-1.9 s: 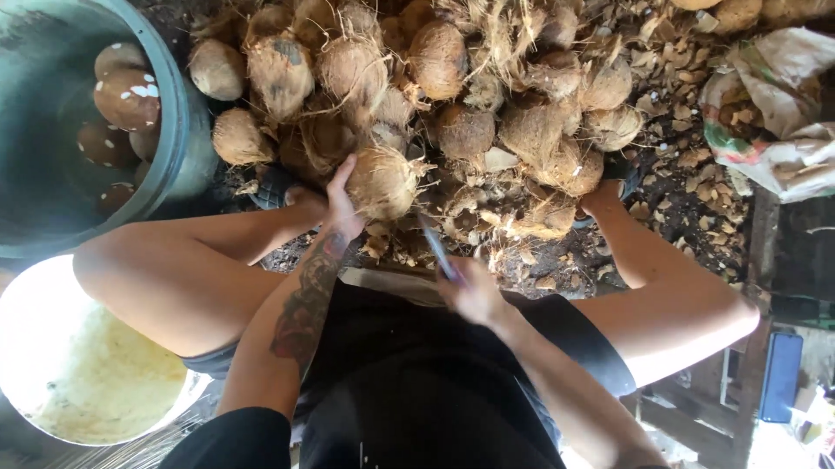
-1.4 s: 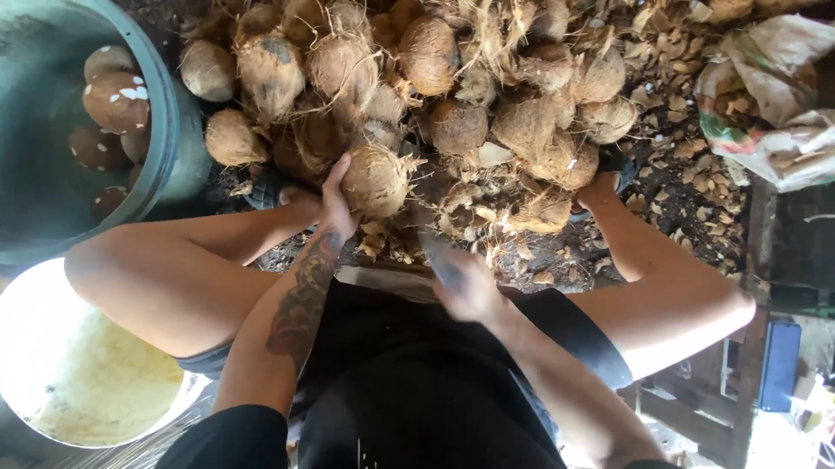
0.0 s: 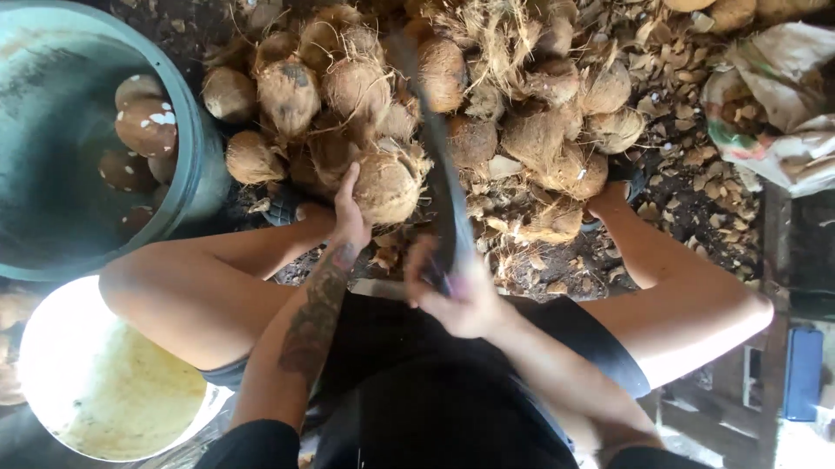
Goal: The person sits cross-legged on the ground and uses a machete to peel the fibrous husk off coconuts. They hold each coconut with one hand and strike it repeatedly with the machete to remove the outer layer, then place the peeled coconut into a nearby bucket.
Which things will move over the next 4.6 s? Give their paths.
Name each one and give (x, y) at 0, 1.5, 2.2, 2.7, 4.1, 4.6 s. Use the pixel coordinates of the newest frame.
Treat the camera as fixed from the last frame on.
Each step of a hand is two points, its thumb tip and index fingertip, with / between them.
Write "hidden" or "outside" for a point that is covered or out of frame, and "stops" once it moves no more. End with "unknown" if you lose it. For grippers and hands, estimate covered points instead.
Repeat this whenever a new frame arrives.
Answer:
machete with dark handle: (441, 182) (455, 254) (460, 259) (470, 264) (470, 231) (443, 243)
left hand: (355, 167)/(368, 163) (348, 170)/(376, 169) (377, 153)/(402, 152) (347, 159)/(371, 156) (366, 164)/(393, 165) (361, 163)/(388, 164)
right hand: (404, 279)/(404, 293) (440, 280)/(449, 290) (448, 328)/(461, 337) (459, 287)/(461, 285) (469, 288)/(471, 295) (455, 295)/(460, 301)

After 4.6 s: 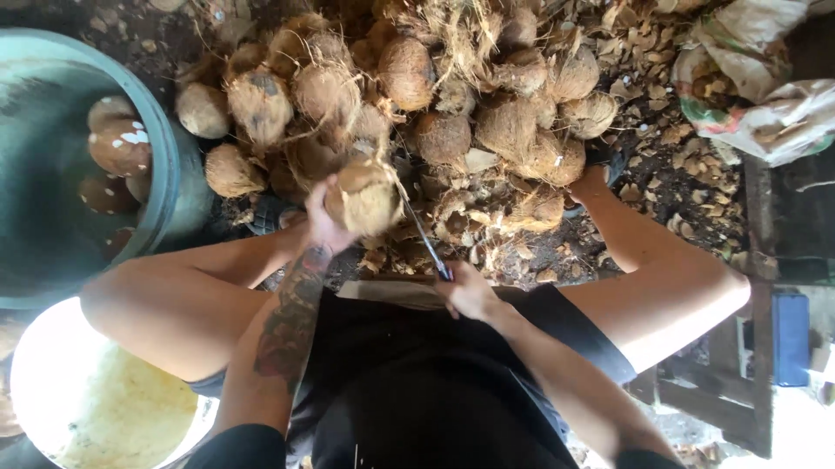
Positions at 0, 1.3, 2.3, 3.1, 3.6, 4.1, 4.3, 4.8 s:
light brown coconut: (364, 198) (362, 186) (355, 194) (372, 192) (364, 217) (365, 197) (351, 187) (366, 204)
machete with dark handle: (423, 237) (471, 223) (416, 231) (493, 244) (428, 234) (429, 226) (452, 222) (429, 244)
left hand: (333, 163)/(362, 163) (319, 168)/(358, 154) (326, 164)/(354, 160) (338, 171)/(367, 162) (338, 176)/(362, 179) (330, 175)/(353, 172) (309, 154)/(346, 149) (341, 171)/(364, 164)
right hand: (438, 288)/(443, 294) (447, 341)/(459, 347) (435, 290)/(441, 298) (444, 379)/(463, 381) (442, 292)/(445, 292) (424, 280)/(429, 292) (449, 270)/(451, 279) (432, 287)/(435, 286)

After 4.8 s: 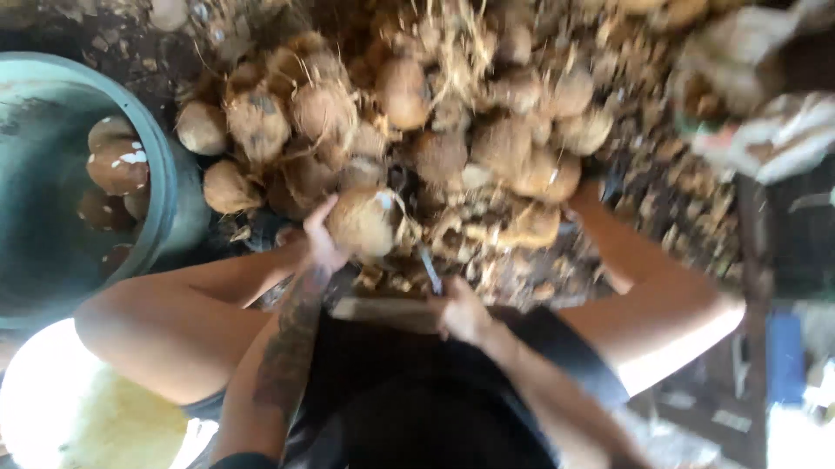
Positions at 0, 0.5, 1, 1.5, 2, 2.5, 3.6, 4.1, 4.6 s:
light brown coconut: (364, 223) (373, 202) (359, 212) (355, 222) (349, 197) (357, 217) (357, 215) (353, 216) (361, 225)
machete with dark handle: (427, 263) (518, 281) (451, 242) (408, 253) (379, 252) (419, 248) (425, 253) (561, 340) (422, 259)
left hand: (339, 190)/(362, 183) (340, 183)/(367, 175) (332, 183)/(364, 178) (336, 190)/(357, 188) (310, 173)/(342, 162) (327, 184)/(351, 179) (328, 177)/(352, 174) (314, 180)/(359, 183) (324, 181)/(357, 188)
right hand: (429, 306)/(432, 305) (422, 326)/(438, 332) (442, 285)/(439, 300) (426, 304)/(430, 309) (385, 316)/(392, 323) (432, 304)/(434, 313) (440, 306)/(434, 306) (444, 318)/(461, 312) (434, 308)/(435, 313)

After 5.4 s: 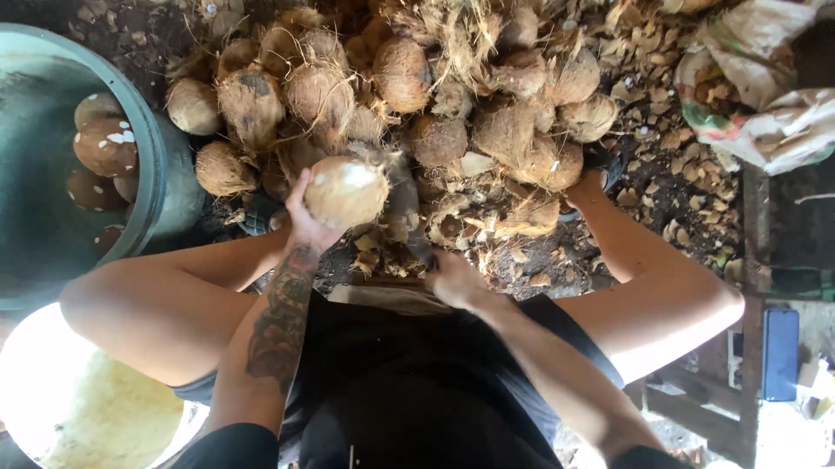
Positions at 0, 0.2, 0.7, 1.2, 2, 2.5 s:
light brown coconut: (346, 193) (342, 193) (350, 192) (359, 205) (372, 211) (369, 204)
machete with dark handle: (411, 224) (458, 230) (438, 243) (417, 240) (421, 232) (447, 226)
left hand: (308, 166)/(344, 160) (293, 169)/(326, 160) (313, 161)/(345, 157) (339, 173)/(356, 176) (356, 173)/(370, 180) (317, 171)/(373, 164)
right hand: (446, 283)/(446, 294) (453, 280)/(454, 286) (443, 283)/(441, 290) (442, 288)/(441, 287) (433, 285)/(431, 266) (445, 271)/(441, 269)

